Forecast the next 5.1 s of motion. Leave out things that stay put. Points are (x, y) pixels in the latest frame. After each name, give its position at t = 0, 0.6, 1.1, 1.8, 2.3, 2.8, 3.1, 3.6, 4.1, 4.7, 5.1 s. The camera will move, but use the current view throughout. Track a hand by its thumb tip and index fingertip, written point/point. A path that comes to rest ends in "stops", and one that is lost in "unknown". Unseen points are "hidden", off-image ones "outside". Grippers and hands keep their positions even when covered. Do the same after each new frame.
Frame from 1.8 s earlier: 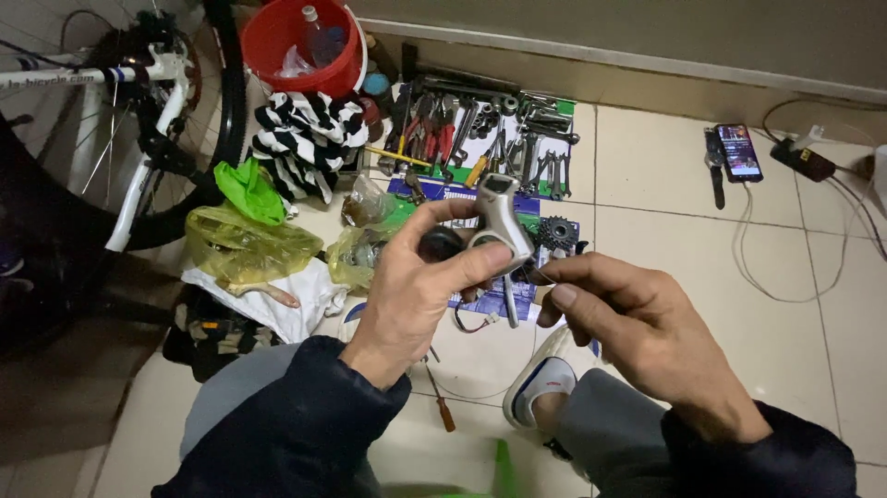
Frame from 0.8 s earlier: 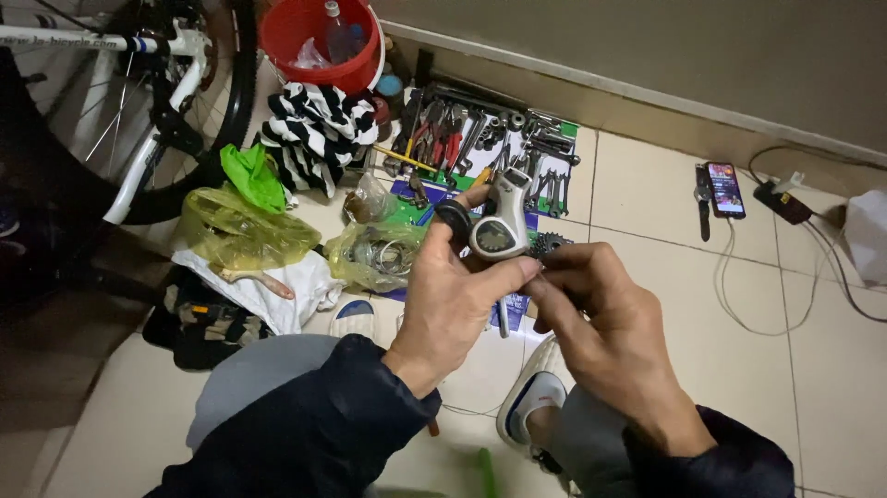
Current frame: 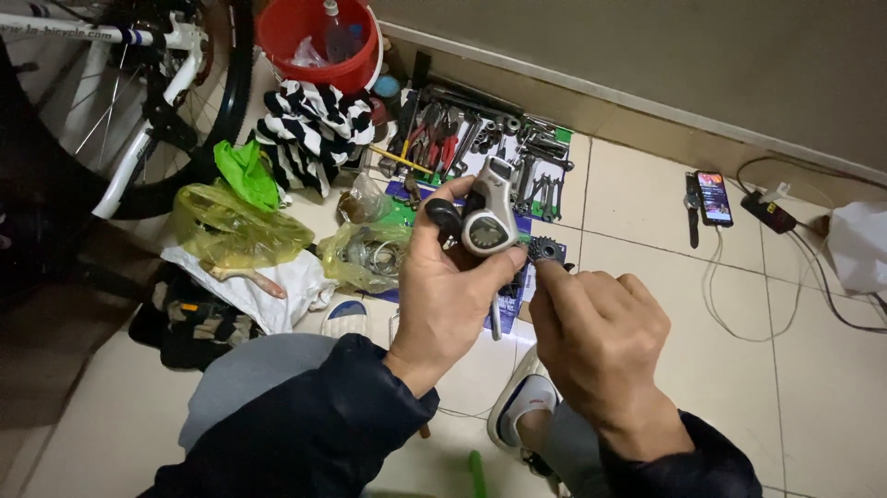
silver and black bicycle gear shifter: (485, 216) (491, 212) (498, 214) (519, 227) (538, 240) (536, 238) (518, 225) (526, 226) (529, 226) (546, 232) (547, 234)
thin metal shift cable: (532, 257) (539, 248) (551, 255) (559, 262) (571, 302) (570, 326) (555, 354) (552, 271) (562, 277) (568, 288) (562, 291)
left hand: (516, 260)/(482, 186) (520, 262)/(477, 184) (500, 241)/(490, 184) (525, 267)/(506, 192) (557, 294)/(514, 203) (558, 298)/(513, 211) (533, 268)/(496, 203) (532, 275)/(512, 199) (538, 274)/(503, 193) (563, 294)/(518, 222) (558, 296)/(521, 226)
right hand: (547, 272)/(543, 269) (549, 258)/(532, 264) (563, 264)/(556, 267) (569, 263)/(563, 265) (569, 281)/(561, 252) (558, 284)/(549, 286) (564, 273)/(558, 271) (559, 271)/(549, 269) (572, 286)/(560, 262) (568, 284)/(565, 259) (557, 288)/(546, 286)

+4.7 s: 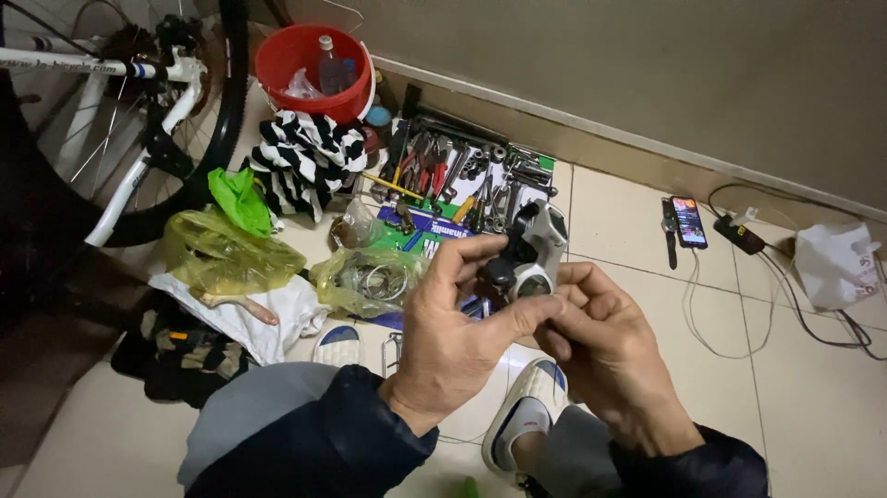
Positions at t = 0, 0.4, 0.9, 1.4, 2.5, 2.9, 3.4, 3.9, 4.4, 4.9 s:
silver and black bicycle gear shifter: (532, 255) (533, 256) (536, 249) (520, 243) (518, 250) (518, 247) (512, 247) (489, 247) (481, 233) (507, 259)
thin metal shift cable: (554, 307) (549, 310) (539, 372) (548, 294) (552, 288) (554, 286) (551, 283) (549, 279) (620, 366) (567, 385)
left hand: (550, 313)/(506, 246) (546, 314)/(509, 249) (528, 302)/(516, 236) (510, 272)/(512, 235) (523, 285)/(509, 252) (523, 286)/(507, 250) (514, 276)/(494, 228) (473, 242)/(485, 245) (449, 229)/(477, 235) (479, 250)/(505, 256)
right hand: (553, 303)/(551, 279) (544, 307)/(533, 305) (562, 300)/(554, 306) (561, 312)/(548, 304) (567, 291)/(551, 288) (570, 289)/(560, 292) (564, 292)/(550, 288) (566, 296)/(554, 290) (517, 312)/(471, 274) (342, 397)/(314, 326)

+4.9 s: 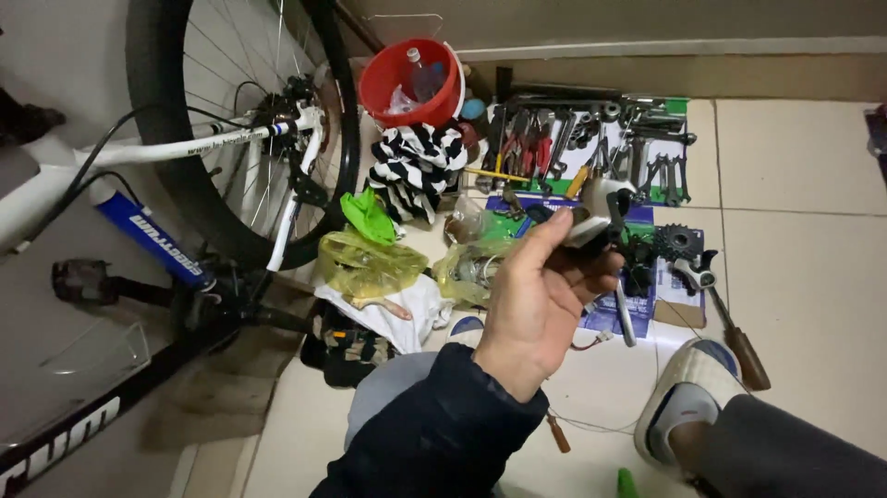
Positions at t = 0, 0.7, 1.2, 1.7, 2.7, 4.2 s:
silver and black bicycle gear shifter: (593, 221) (554, 215) (562, 207) (565, 222) (529, 222) (554, 215)
thin metal shift cable: (657, 362) (639, 272) (674, 190) (643, 217) (584, 248) (587, 228)
left hand: (557, 218)/(590, 218) (561, 253)/(538, 195) (559, 235)/(557, 188) (542, 218)/(558, 192) (502, 208)/(529, 186) (524, 223)/(542, 189)
right hand: (411, 385)/(377, 321) (661, 323)/(644, 291) (679, 242)/(652, 215) (658, 252)/(633, 208) (602, 278)/(589, 250) (607, 249)/(584, 219)

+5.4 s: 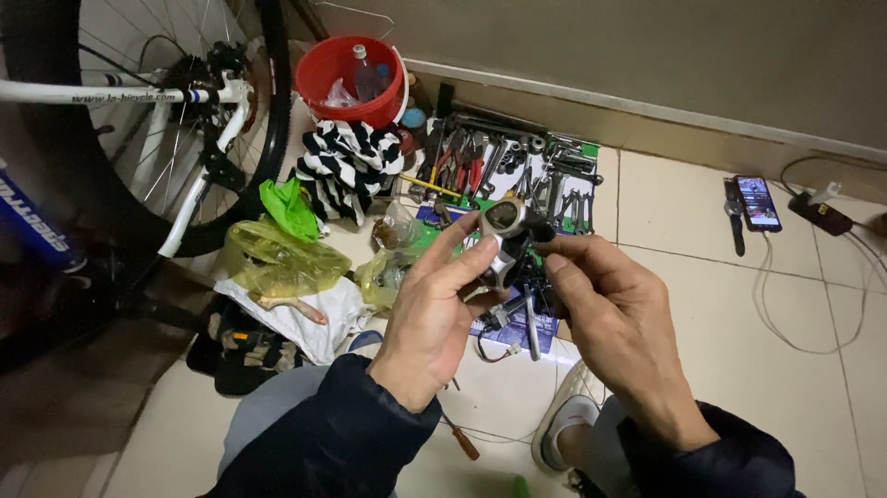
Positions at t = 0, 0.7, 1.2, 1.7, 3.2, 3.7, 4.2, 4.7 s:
silver and black bicycle gear shifter: (502, 242) (506, 258) (501, 269) (505, 274) (509, 267) (512, 266) (517, 264) (520, 259)
thin metal shift cable: (534, 249) (534, 263) (539, 272) (545, 276) (535, 283) stops
left hand: (482, 249)/(484, 213) (474, 247)/(496, 231) (467, 244)/(499, 246) (467, 246)/(500, 251) (484, 265)/(497, 245) (491, 267)/(504, 246) (495, 272)/(500, 242) (499, 273)/(496, 236)
right hand: (555, 268)/(537, 253) (552, 281)/(535, 269) (560, 289)/(544, 279) (566, 291)/(549, 282) (542, 300)/(535, 299) (547, 293)/(533, 285) (546, 294)/(540, 294) (549, 287)/(548, 279)

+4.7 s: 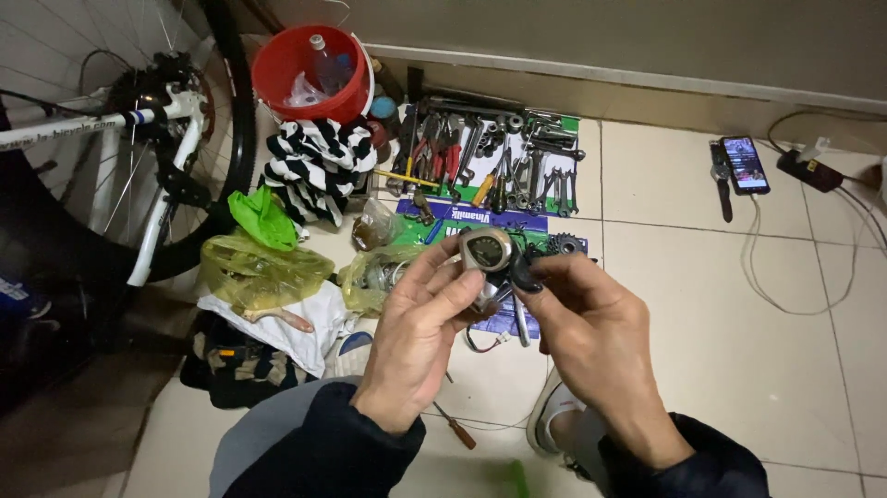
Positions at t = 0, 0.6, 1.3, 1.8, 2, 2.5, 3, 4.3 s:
thin metal shift cable: (513, 290) (510, 288) (509, 292) (508, 286) (485, 402) (507, 421) (499, 384) (520, 277)
left hand: (471, 283)/(467, 240) (472, 280)/(477, 245) (471, 281)/(471, 242) (466, 271)/(480, 248) (471, 276)/(471, 243) (487, 296)/(475, 230) (474, 288)/(463, 230) (458, 254)/(488, 248)
right hand: (524, 291)/(523, 282) (524, 296)/(511, 290) (521, 304)/(511, 296) (525, 285)/(512, 298) (519, 294)/(523, 288) (531, 287)/(515, 279) (518, 303)/(510, 299) (546, 295)/(532, 288)

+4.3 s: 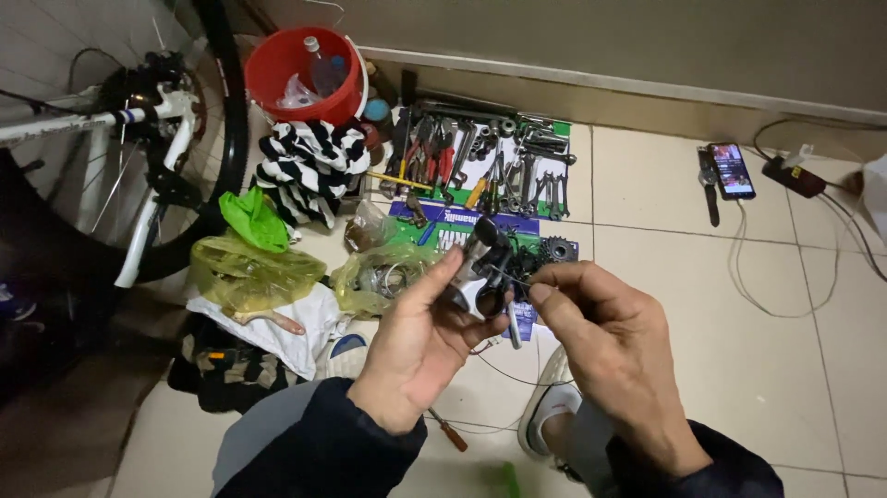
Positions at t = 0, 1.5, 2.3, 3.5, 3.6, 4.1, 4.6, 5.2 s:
silver and black bicycle gear shifter: (477, 268) (494, 280) (491, 259) (466, 243) (468, 243) (480, 247) (470, 249) (468, 245)
thin metal shift cable: (516, 281) (511, 386) (514, 372) (490, 291) stops
left hand: (454, 258)/(483, 252) (469, 272)/(481, 253) (492, 296)/(498, 286) (466, 276)/(476, 267) (465, 274)/(477, 266) (477, 291)/(485, 284) (483, 291)/(477, 276) (461, 275)/(468, 264)
right hand: (541, 299)/(527, 292) (548, 309)/(536, 303) (538, 318)/(526, 303) (509, 313)/(497, 303) (513, 308)/(508, 294) (518, 309)/(514, 314) (516, 307)/(507, 306) (510, 317)/(497, 305)

